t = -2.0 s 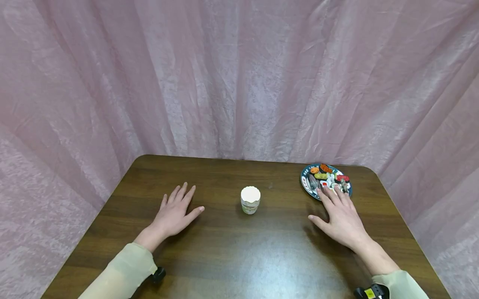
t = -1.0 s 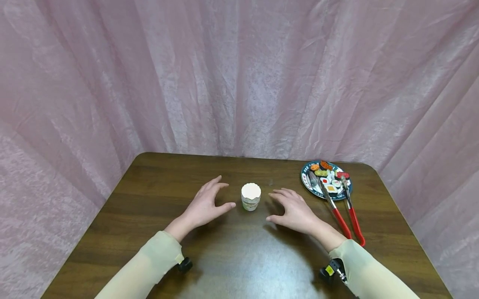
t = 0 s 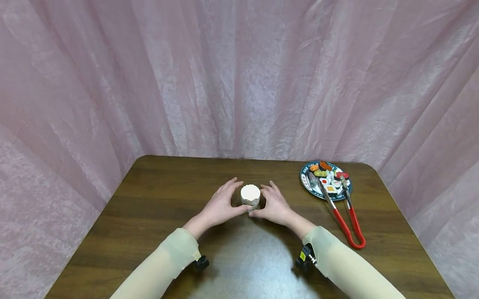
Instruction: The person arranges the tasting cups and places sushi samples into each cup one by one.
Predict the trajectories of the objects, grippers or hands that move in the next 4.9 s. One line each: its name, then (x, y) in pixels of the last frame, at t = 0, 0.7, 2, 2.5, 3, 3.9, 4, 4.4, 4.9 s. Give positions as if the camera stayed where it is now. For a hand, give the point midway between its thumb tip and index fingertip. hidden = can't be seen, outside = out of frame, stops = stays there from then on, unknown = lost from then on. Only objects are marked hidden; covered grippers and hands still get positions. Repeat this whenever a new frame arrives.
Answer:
green patterned paper cup: (250, 195) (252, 197) (253, 198) (256, 194) (238, 182) (193, 177) (191, 176) (189, 174) (188, 173)
left hand: (244, 193) (251, 194) (254, 196) (256, 192) (237, 182) (192, 177) (190, 175) (188, 174) (187, 173)

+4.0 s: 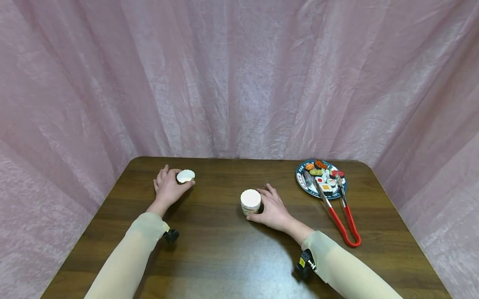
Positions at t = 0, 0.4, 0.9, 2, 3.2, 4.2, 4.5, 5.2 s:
left hand: (185, 177) (183, 175) (182, 174) (177, 169) (218, 178) (244, 199) (249, 199) (250, 200)

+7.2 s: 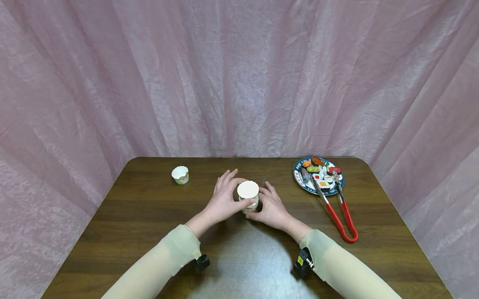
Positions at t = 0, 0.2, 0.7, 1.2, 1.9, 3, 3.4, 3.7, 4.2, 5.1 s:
white paper cup: (248, 194) (248, 191) (237, 180) (220, 175) (207, 171) (203, 174) stops
left hand: (248, 191) (247, 189) (237, 179) (220, 174) (207, 170) (202, 172) (201, 174) (199, 167) (207, 161) (233, 181)

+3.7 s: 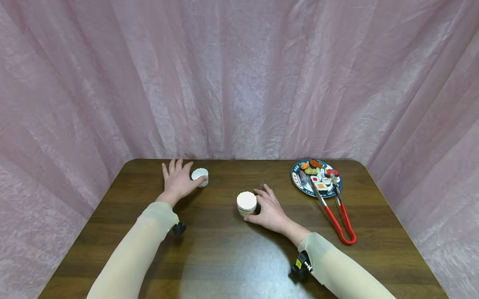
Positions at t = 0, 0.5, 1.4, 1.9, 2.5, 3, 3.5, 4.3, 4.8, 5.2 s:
white paper cup: (246, 203) (246, 203) (246, 203) (246, 203) (246, 203) (245, 202) (245, 201) (246, 202) (245, 199) (241, 190)
left hand: (197, 169) (206, 163) (231, 183) (240, 198) (246, 201) (246, 201) (246, 198) (247, 199) (245, 196) (242, 188)

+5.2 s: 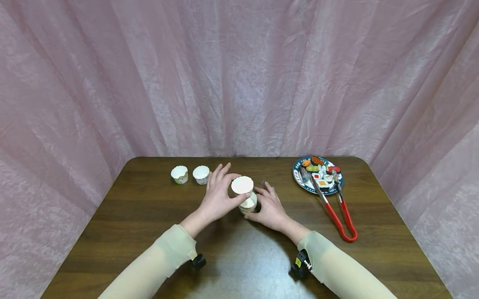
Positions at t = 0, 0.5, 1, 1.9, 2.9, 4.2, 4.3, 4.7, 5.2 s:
white paper cup: (242, 188) (228, 172) (223, 164) (226, 172) stops
left hand: (242, 185) (228, 170) (223, 162) (225, 170) (222, 169) (221, 159) (221, 159) (224, 161) (228, 167)

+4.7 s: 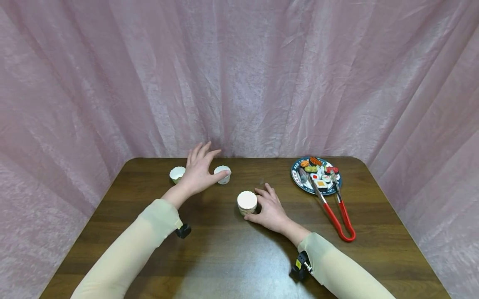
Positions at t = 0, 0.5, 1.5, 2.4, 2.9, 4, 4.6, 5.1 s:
white paper cup: (247, 202) (247, 202) (247, 202) (247, 202) (247, 202) (247, 200) (246, 197) (243, 186)
left hand: (223, 161) (227, 167) (237, 188) (246, 199) (247, 199) (247, 198) (245, 196) (243, 185)

